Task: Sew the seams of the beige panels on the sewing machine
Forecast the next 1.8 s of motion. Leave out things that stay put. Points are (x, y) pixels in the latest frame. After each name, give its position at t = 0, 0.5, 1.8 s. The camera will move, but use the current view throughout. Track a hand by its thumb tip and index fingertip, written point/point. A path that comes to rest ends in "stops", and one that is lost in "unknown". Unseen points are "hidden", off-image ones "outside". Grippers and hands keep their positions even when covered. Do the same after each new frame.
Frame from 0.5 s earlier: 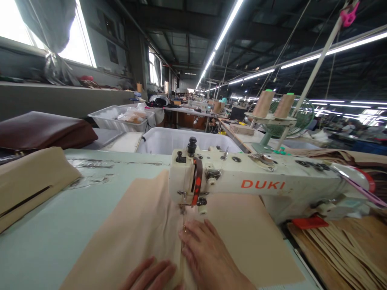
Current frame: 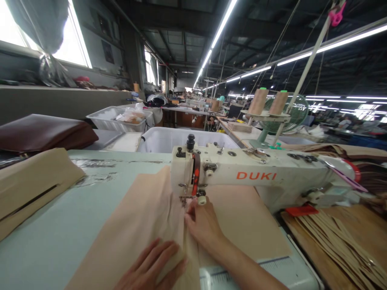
beige fabric panel with zipper: (178, 226) (177, 227) (173, 204)
left hand: (167, 273)/(186, 261) (165, 277)/(186, 264) (180, 259)/(187, 221)
right hand: (190, 214)/(188, 212) (191, 199)/(189, 193) (199, 212)/(187, 210)

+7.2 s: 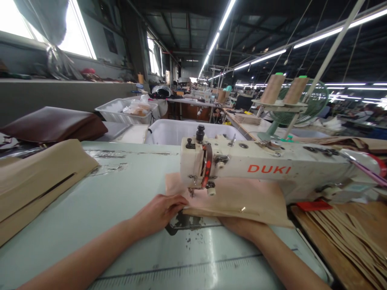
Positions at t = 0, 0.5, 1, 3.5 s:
beige fabric panel with zipper: (227, 199) (225, 198) (225, 199) (215, 193)
left hand: (183, 205)/(189, 206) (185, 202)/(191, 203) (183, 220)/(192, 207) (186, 228)/(194, 204)

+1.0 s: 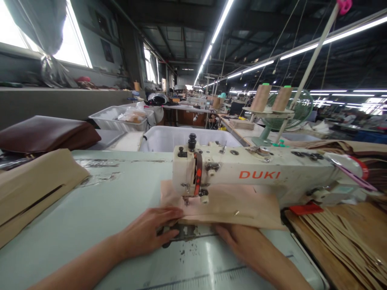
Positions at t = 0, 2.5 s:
beige fabric panel with zipper: (221, 205) (210, 200)
left hand: (178, 229)/(187, 215) (181, 238)/(189, 212)

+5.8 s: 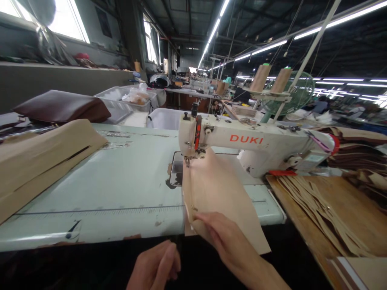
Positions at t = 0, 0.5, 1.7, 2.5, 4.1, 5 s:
beige fabric panel with zipper: (219, 195) (217, 196) (217, 186) (213, 174) (217, 191) (215, 189)
right hand: (208, 232)/(192, 222) (204, 233)/(191, 233) unknown

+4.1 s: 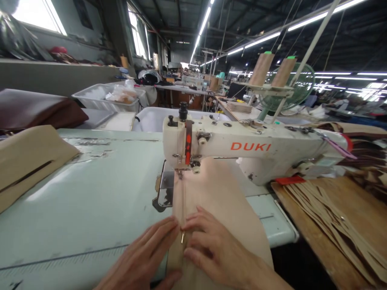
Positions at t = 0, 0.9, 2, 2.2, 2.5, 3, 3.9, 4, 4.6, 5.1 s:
beige fabric panel with zipper: (218, 213) (214, 209) (209, 189) (208, 188) (208, 194) (206, 200) (206, 183) (207, 182) (204, 183) (203, 198)
right hand: (186, 255)/(188, 258) (189, 242)/(180, 235) (187, 198)/(175, 193) (191, 192)/(176, 185) (188, 183)/(186, 180) (188, 173)/(186, 168) (192, 186)/(182, 182) (192, 183)/(185, 183) (191, 183)/(183, 177) (190, 175)/(193, 174)

